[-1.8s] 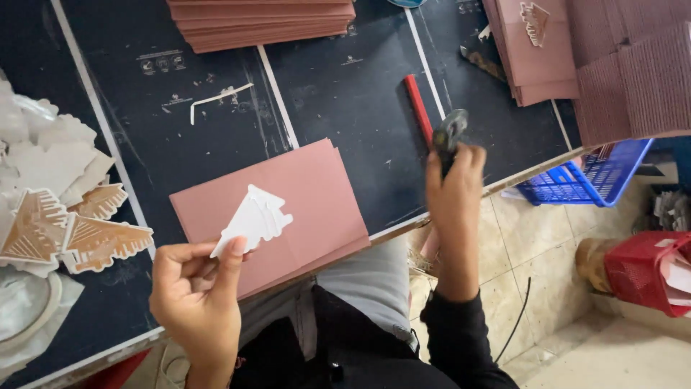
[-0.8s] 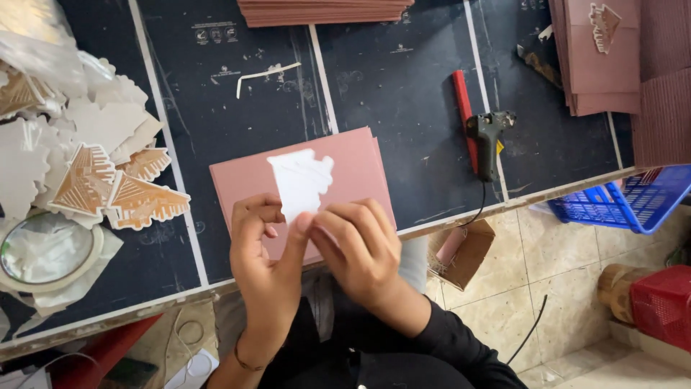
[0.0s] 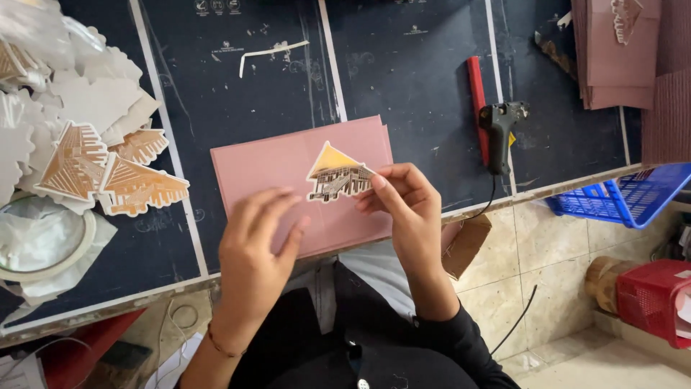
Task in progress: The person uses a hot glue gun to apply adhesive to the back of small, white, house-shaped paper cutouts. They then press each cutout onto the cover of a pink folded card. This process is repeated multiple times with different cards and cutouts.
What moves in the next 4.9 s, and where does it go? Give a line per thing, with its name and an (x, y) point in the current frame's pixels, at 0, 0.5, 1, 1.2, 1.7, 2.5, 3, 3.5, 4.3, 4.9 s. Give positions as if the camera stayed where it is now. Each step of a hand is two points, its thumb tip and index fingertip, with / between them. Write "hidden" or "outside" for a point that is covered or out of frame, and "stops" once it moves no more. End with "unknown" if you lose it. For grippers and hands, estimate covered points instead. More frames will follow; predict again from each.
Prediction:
house-shaped paper cutout: (338, 175) (318, 191) (315, 195) stops
left hand: (304, 217)/(297, 196) (295, 207)/(284, 210) (292, 210)/(282, 214) (292, 211)/(282, 217) (292, 213)/(281, 218) (293, 213)/(286, 218) (294, 212)/(285, 220) (293, 216)/(283, 223) stops
right hand: (377, 177)/(373, 179) (349, 193)/(358, 191) (343, 191)/(350, 185) (344, 194)/(350, 187) (345, 196)/(349, 189) (342, 195)/(351, 198) stops

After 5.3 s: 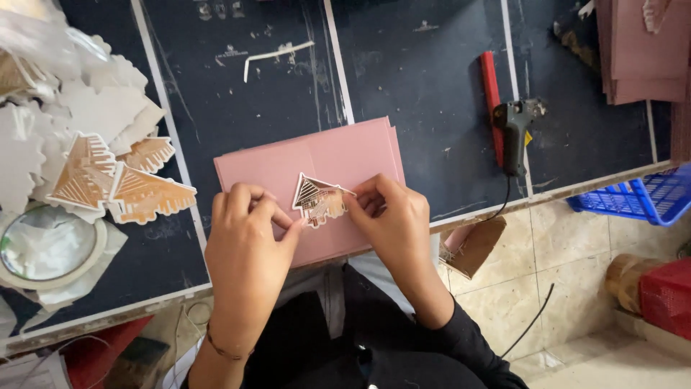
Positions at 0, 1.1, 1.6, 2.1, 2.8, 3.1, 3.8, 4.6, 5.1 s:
black hot glue gun: (515, 130) (514, 133) (511, 135) (508, 136) (528, 141) (553, 160) (451, 223) (382, 247) (380, 249)
house-shaped paper cutout: (149, 194) (149, 194) (149, 194) (149, 194) (149, 194) (139, 200) (156, 222) (305, 220) (303, 223)
right hand: (348, 199)/(358, 202) (488, 171)/(523, 154) (489, 173)/(518, 157) (494, 159)/(526, 142) (513, 150)/(536, 148) (537, 180)/(534, 174) (439, 230)/(423, 223) (365, 253)/(379, 249) (363, 254)/(385, 252)

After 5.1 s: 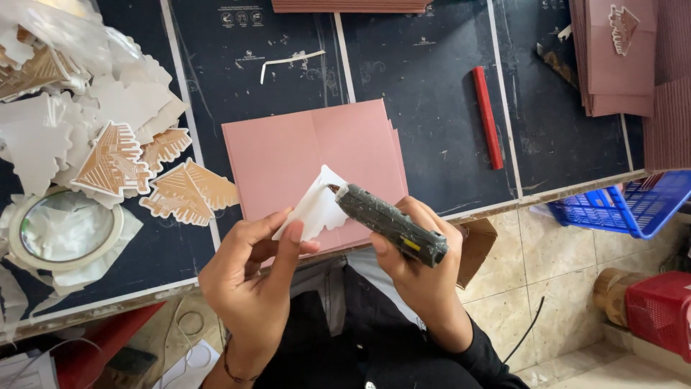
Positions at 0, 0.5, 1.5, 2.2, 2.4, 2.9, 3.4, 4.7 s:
black hot glue gun: (391, 224) (383, 246) (386, 240) (504, 130) stops
house-shaped paper cutout: (317, 205) (308, 197) (305, 193) (306, 190) (320, 192) (340, 200) (308, 185) (339, 189)
left hand: (296, 229)/(286, 218) (282, 221)/(274, 211) (277, 217)/(270, 209) (279, 211)/(270, 204) (292, 213)/(282, 206) (310, 220)/(300, 212) (292, 213)/(280, 218) (307, 210)/(302, 204)
right hand: (374, 233)/(391, 237) (367, 255)/(395, 259) (374, 246)/(404, 255) (486, 142)/(518, 131) (432, 167)/(428, 154) (377, 199)/(376, 204) (388, 276)/(368, 262) (369, 197)/(373, 191)

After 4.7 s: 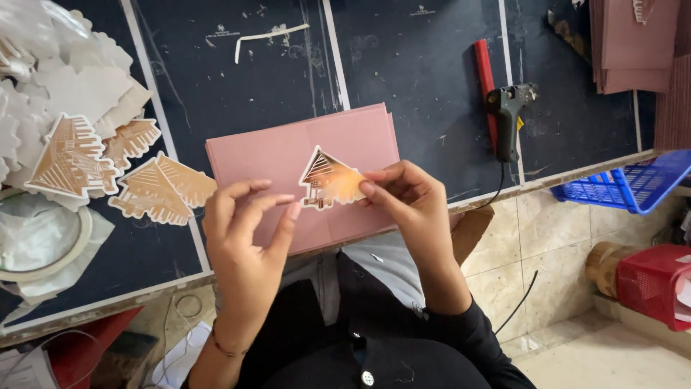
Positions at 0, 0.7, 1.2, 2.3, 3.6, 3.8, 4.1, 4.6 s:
house-shaped paper cutout: (329, 180) (316, 185) (317, 186) (316, 185) (315, 185) (323, 187) stops
left hand: (295, 204)/(290, 198) (291, 207)/(289, 210) (293, 204)/(290, 208) (295, 205)/(291, 211) (296, 209)/(280, 218) (306, 193)/(257, 130) (400, 170)/(382, 86) (375, 177)/(359, 104)
right hand: (363, 188)/(367, 181) (346, 186)/(349, 183) (347, 185)/(349, 181) (347, 184)/(346, 181) (343, 186)/(356, 186) (361, 178)/(385, 151) (433, 158)/(435, 152) (412, 175)/(408, 163)

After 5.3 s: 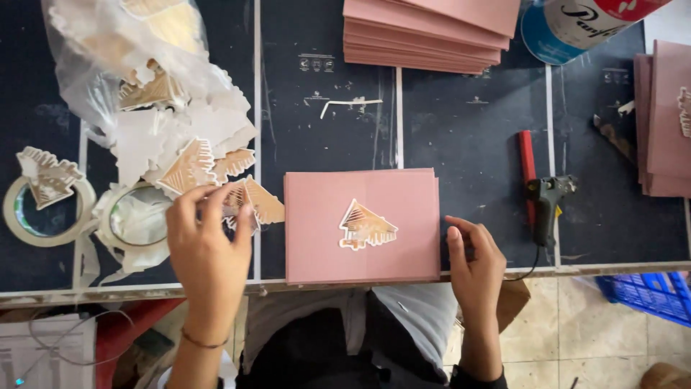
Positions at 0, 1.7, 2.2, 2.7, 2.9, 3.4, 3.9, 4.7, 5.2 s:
black hot glue gun: (547, 203) (558, 210) (590, 248) (595, 256) (588, 252) (557, 244) (477, 287) (460, 281) (461, 279)
house-shaped paper cutout: (235, 205) (303, 210) (303, 210) (303, 210) (303, 210) (238, 208) (277, 221) (392, 243) (392, 244)
pink folded card: (437, 8) (437, 8) (448, 10) (460, 14) (396, 199) (367, 202) stops
left hand: (246, 210)/(233, 188) (420, 14)/outside unknown
right hand: (455, 229)/(449, 220) (541, 223)/(562, 217) (588, 268)/(576, 249) (596, 264)/(573, 241) (586, 261)/(563, 243) (556, 251)/(529, 243) (457, 295)/(461, 275) (439, 288)/(445, 288) (437, 287)/(449, 289)

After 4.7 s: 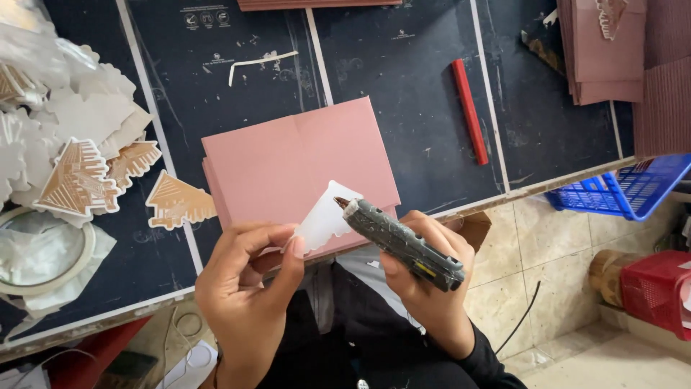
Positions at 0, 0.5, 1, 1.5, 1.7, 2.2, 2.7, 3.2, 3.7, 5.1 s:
black hot glue gun: (402, 242) (401, 240) (390, 249) (399, 241) (394, 229) (387, 247) (388, 238) (495, 133) (482, 133) (482, 133)
house-shaped paper cutout: (324, 217) (325, 217) (313, 204) (308, 207) (311, 210) (301, 204) (297, 204) (313, 205) (293, 179) (307, 197)
left hand: (298, 242)/(292, 231) (299, 242)/(291, 233) (282, 235)/(278, 229) (278, 233)/(272, 222) (283, 237)/(276, 227) (269, 233)/(263, 225) (264, 230)/(259, 223) (278, 221)/(270, 215) (285, 208)/(250, 196) (281, 218)/(272, 218)
right hand: (385, 253)/(395, 248) (382, 253)/(399, 249) (372, 258)/(399, 262) (377, 252)/(404, 256) (374, 243)/(405, 249) (368, 254)/(405, 263) (370, 248)/(409, 259) (479, 148)/(498, 146) (379, 201)/(379, 189) (339, 202)/(337, 194)

